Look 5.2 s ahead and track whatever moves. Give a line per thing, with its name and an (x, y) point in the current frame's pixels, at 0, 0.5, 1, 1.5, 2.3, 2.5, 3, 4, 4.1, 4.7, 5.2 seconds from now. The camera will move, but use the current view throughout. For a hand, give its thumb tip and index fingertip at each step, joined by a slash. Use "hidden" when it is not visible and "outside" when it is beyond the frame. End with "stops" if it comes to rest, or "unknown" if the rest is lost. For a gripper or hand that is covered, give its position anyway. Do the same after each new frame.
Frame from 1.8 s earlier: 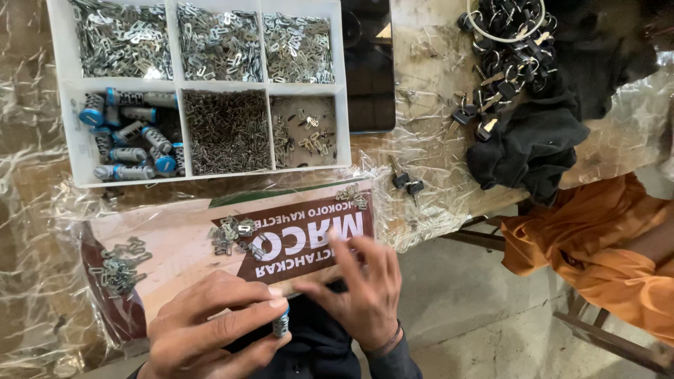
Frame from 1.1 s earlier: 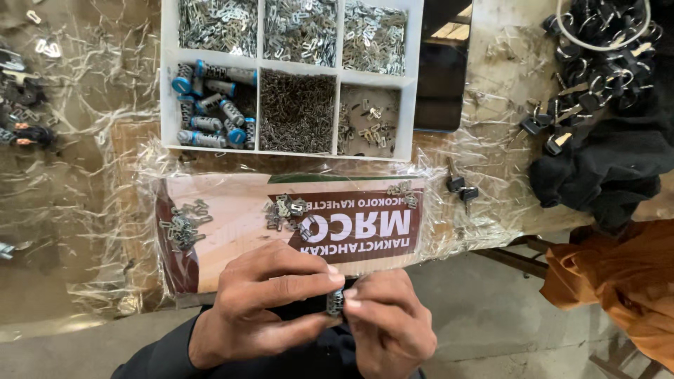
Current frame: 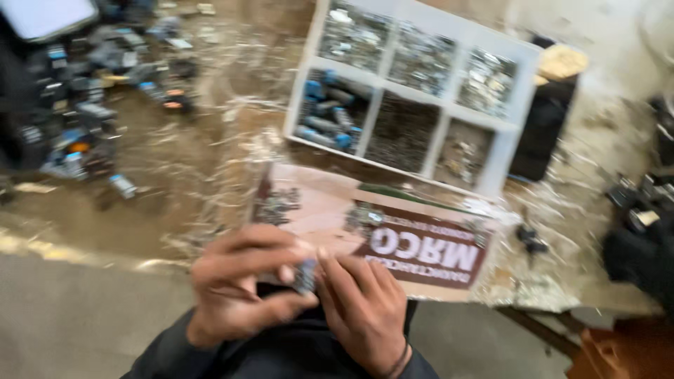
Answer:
grey lock cylinder with blue cap: (305, 277) (292, 271) (348, 301) (360, 299) (266, 255) (293, 279) (377, 306) (393, 303) (389, 287) (399, 275) (391, 268)
pair of black-headed keys: (530, 238) (530, 238) (530, 238) (530, 238) (530, 238) (530, 238) (530, 238) (530, 238) (530, 238) (443, 290) (425, 284)
left hand: (304, 299)/(297, 252) (293, 288)/(284, 251) (341, 316)/(351, 278) (351, 316)/(365, 278) (269, 270)/(256, 233) (297, 290)/(289, 251) (367, 320)/(379, 285) (372, 304)/(398, 289) (371, 289)/(391, 275) (389, 280)/(403, 263) (378, 275)/(387, 262)
right hand: (322, 282)/(328, 258) (323, 288)/(325, 268) (361, 312)/(379, 311) (365, 309)/(370, 306) (284, 276)/(295, 239) (334, 303)/(330, 291) (402, 309)/(415, 308) (399, 305)/(413, 287) (448, 267)/(466, 259) (440, 295)/(445, 278) (409, 287)/(420, 269)

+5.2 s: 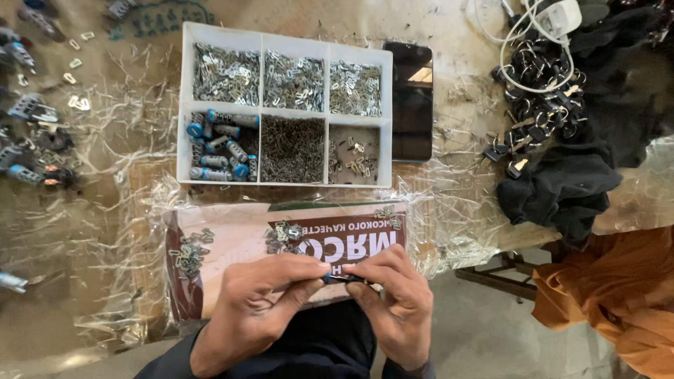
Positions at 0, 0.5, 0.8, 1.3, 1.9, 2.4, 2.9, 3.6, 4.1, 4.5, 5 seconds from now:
grey lock cylinder with blue cap: (325, 274) (318, 294) (320, 294) (326, 295) (326, 293) hidden hidden hidden hidden hidden hidden
pair of black-headed keys: (358, 279) (351, 298) (349, 299) (346, 295) (358, 292) hidden hidden hidden hidden hidden hidden
white charger with cable: (541, 37) (541, 37) (541, 37) (541, 37) (541, 37) (541, 37) (541, 37) (508, 28) (571, 6) (533, 38) (533, 38)
left hand: (315, 285)/(320, 270) (305, 300)/(314, 287) (310, 298)/(320, 287) (317, 298)/(320, 285) (304, 296)/(291, 280) (259, 257)/(246, 240) (233, 255)/(224, 240) (267, 228)/(259, 216) (278, 225)/(271, 215) (269, 242)/(262, 231) (201, 189)/(215, 167)
right hand: (349, 286)/(352, 266) (342, 306)/(350, 284) (343, 309)/(350, 287) (340, 299)/(342, 279) (352, 295)/(351, 278) (358, 197)/(366, 125) outside (502, 12)/(508, 6) outside/(615, 0) (581, 69)/(579, 68) (595, 146)/(578, 153)

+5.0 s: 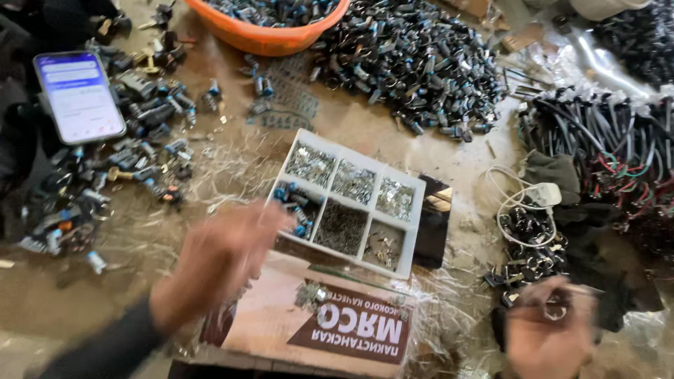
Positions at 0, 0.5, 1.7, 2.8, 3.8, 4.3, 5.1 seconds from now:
grey lock cylinder with blue cap: hidden hidden (345, 272) (332, 233) (333, 238) stops
pair of black-headed keys: (555, 305) (446, 321) (441, 317) stops
left hand: (262, 236)/(281, 222) (265, 197)/(268, 191) (347, 289)/(346, 254) (332, 250)/(329, 218) (332, 255)/(331, 223) stops
right hand: (575, 296)/(561, 298) (430, 307)/(438, 303) (352, 288)/(360, 267) (347, 231)/(355, 228) (357, 225)/(361, 216) (349, 243)/(346, 248) (349, 226)/(352, 220)

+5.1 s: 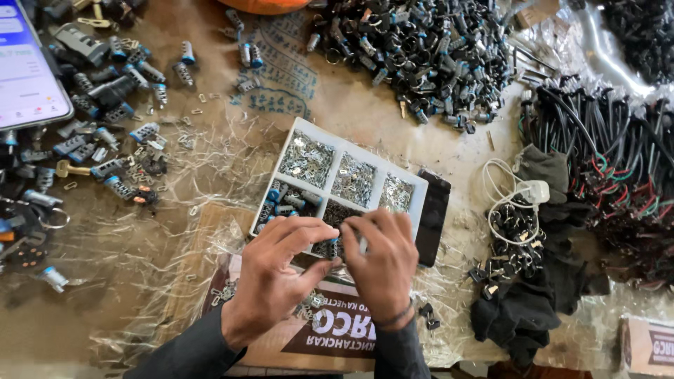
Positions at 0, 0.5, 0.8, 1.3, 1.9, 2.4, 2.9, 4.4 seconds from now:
right hand: (345, 226)/(348, 221) (343, 251)/(342, 252) (349, 248)/(355, 239) (357, 230)/(362, 225) (348, 255)/(345, 256) (350, 251)/(349, 260) (358, 246)/(360, 243) (348, 230)/(353, 222)

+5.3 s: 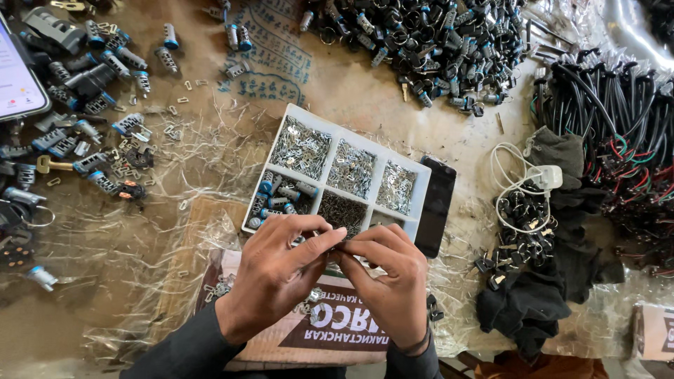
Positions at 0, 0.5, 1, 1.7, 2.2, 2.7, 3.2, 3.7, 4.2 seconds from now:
left hand: (326, 256)/(339, 231) (322, 263)/(341, 236) (329, 262)/(342, 234) (330, 263)/(342, 236) (315, 269)/(343, 238) (315, 266)/(343, 236) (328, 264)/(342, 237) (323, 265)/(341, 237) (319, 267)/(343, 237)

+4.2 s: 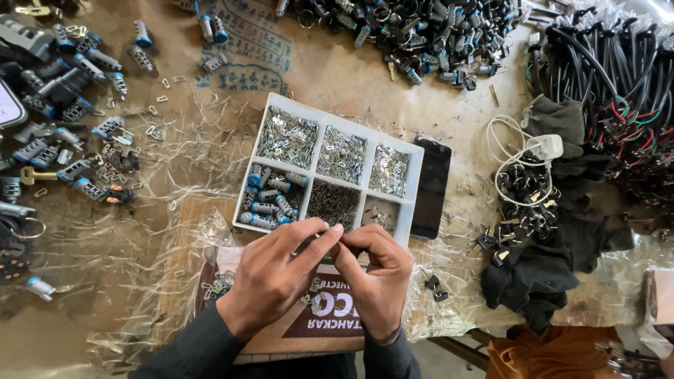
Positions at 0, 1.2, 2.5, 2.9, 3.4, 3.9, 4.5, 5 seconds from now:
grey lock cylinder with blue cap: hidden (316, 231) (296, 226) (301, 225) (304, 229) (339, 358) (329, 360) (277, 318)
left hand: (316, 257)/(336, 225) (317, 243)/(317, 212) (301, 241)/(294, 210) (302, 239)/(297, 208) (309, 246)/(304, 214) (338, 369)/(346, 344) (326, 374)/(336, 346) (276, 334)/(274, 300)
right hand: (336, 247)/(339, 243) (328, 243)/(331, 231) (413, 186)/(427, 184) (408, 195)/(428, 190) (422, 281)/(411, 255) (352, 359)/(345, 329) (349, 360)/(352, 339) (325, 340)/(337, 322)

